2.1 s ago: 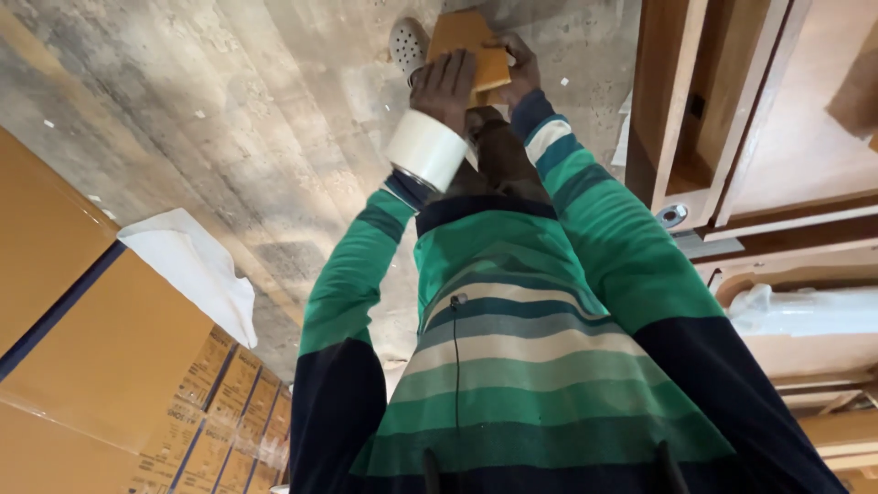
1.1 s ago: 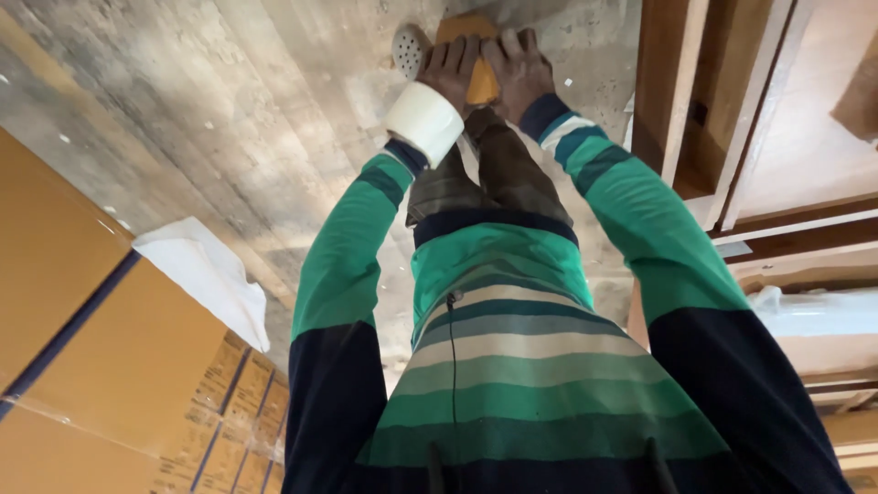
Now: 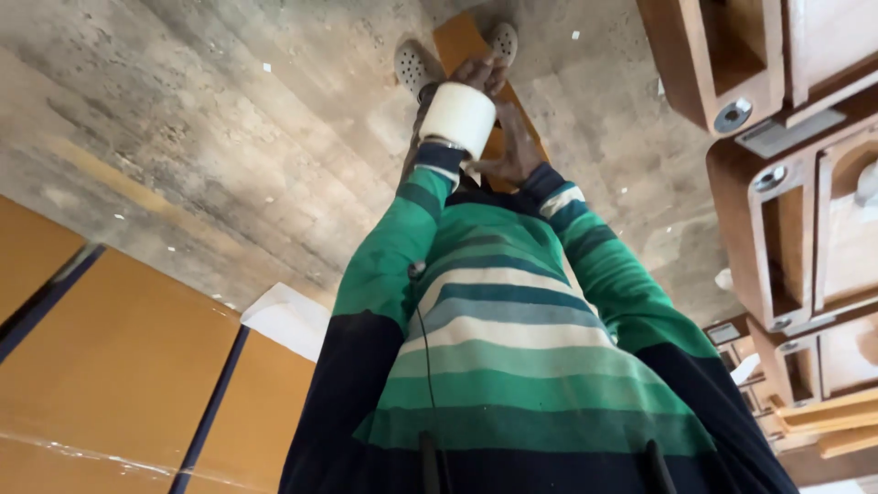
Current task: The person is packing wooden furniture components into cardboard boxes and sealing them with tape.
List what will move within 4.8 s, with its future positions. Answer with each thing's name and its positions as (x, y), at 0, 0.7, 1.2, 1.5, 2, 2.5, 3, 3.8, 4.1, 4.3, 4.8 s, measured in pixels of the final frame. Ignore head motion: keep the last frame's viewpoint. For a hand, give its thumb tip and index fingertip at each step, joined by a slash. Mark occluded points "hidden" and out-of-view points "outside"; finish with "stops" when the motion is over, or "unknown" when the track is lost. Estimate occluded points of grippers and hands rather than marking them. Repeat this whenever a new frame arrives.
long narrow brown cardboard box: (494, 93) (466, 92) (474, 91) (487, 100) (492, 104) (492, 113) (494, 115) (483, 104) (469, 72) (463, 60) (470, 54)
roll of clear packing tape: (458, 119) (484, 103) (500, 133) (525, 181) (519, 179) (527, 180) (519, 183) (512, 169) (507, 123) (504, 107) (502, 114)
left hand: (476, 70)/(488, 50) (479, 99)/(466, 71) (489, 85)/(481, 95) (498, 98)/(490, 110) (502, 105)/(488, 110) (500, 104)/(488, 109) (498, 107)/(483, 95) (482, 96)/(483, 78) (467, 140)/(463, 81) (472, 114)/(458, 67) (443, 85)/(454, 49)
right hand: (466, 159)/(482, 98) (484, 143)/(509, 86) (493, 146)/(501, 128) (518, 177)/(524, 172) (519, 159)/(533, 162) (523, 157)/(537, 164) (518, 161)/(533, 173) (516, 160)/(528, 162) (513, 110)/(524, 119) (508, 85)/(519, 98) (504, 102)/(515, 109)

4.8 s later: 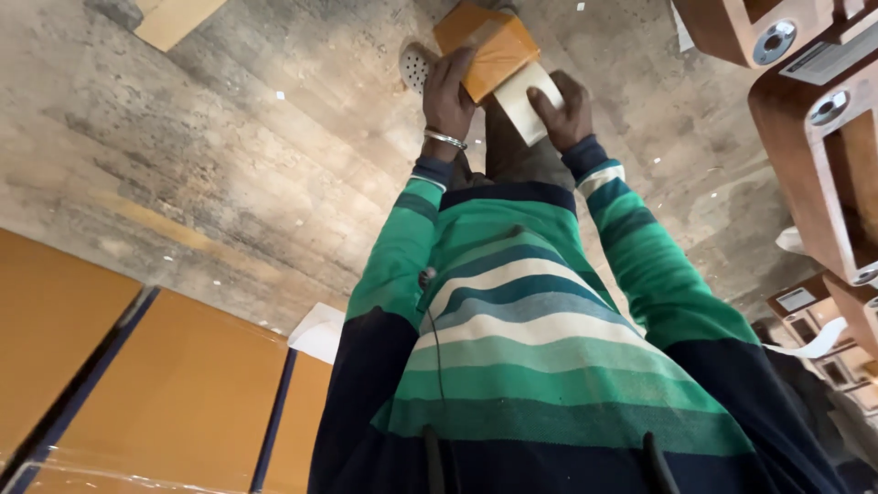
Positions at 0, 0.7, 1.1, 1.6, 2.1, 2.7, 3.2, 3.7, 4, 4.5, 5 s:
long narrow brown cardboard box: (487, 48) outside (478, 2) (535, 13) (535, 13) (535, 13) (535, 13) (535, 13) (567, 12) (501, 43) (468, 64)
roll of clear packing tape: (528, 102) (499, 71) (512, 78) (521, 55) (544, 69) (573, 86) outside (565, 14) (614, 33) (511, 69) (518, 89)
left hand: (463, 86)/(470, 47) (455, 39)/outside (462, 39)/outside (508, 73)/(508, 45) (502, 70)/(497, 70) (495, 58)/(493, 61) (515, 87)/(516, 82) (544, 129)/(551, 116) (545, 57)/(517, 8) (486, 23)/(480, 12) (405, 62)/(423, 76)
right hand: (529, 89)/(541, 95) (494, 67)/(502, 44) (504, 79)/(504, 79) (504, 64)/(503, 53) (502, 74)/(508, 49) (550, 108)/(550, 94) (520, 38)/(518, 17) (537, 29)/(539, 24) (605, 49)/(611, 40) (516, 64)/(526, 59) (518, 83)/(525, 81)

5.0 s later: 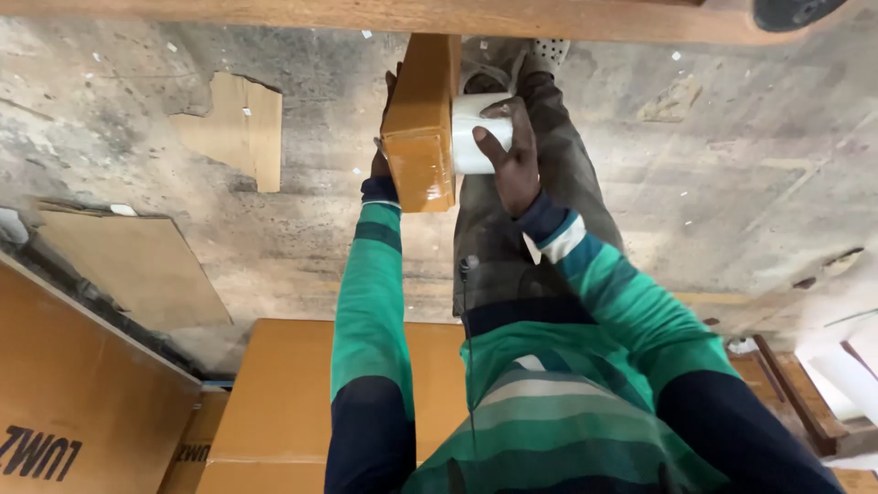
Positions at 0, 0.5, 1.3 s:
long narrow brown cardboard box: (423, 126) (421, 129) (427, 154)
roll of clear packing tape: (481, 133) (478, 51) (495, 109)
left hand: (387, 135)/(416, 126) (381, 172)/(363, 140) (430, 199)/(342, 201)
right hand: (475, 130)/(487, 112) (458, 52)/(470, 36) (479, 118)/(490, 96)

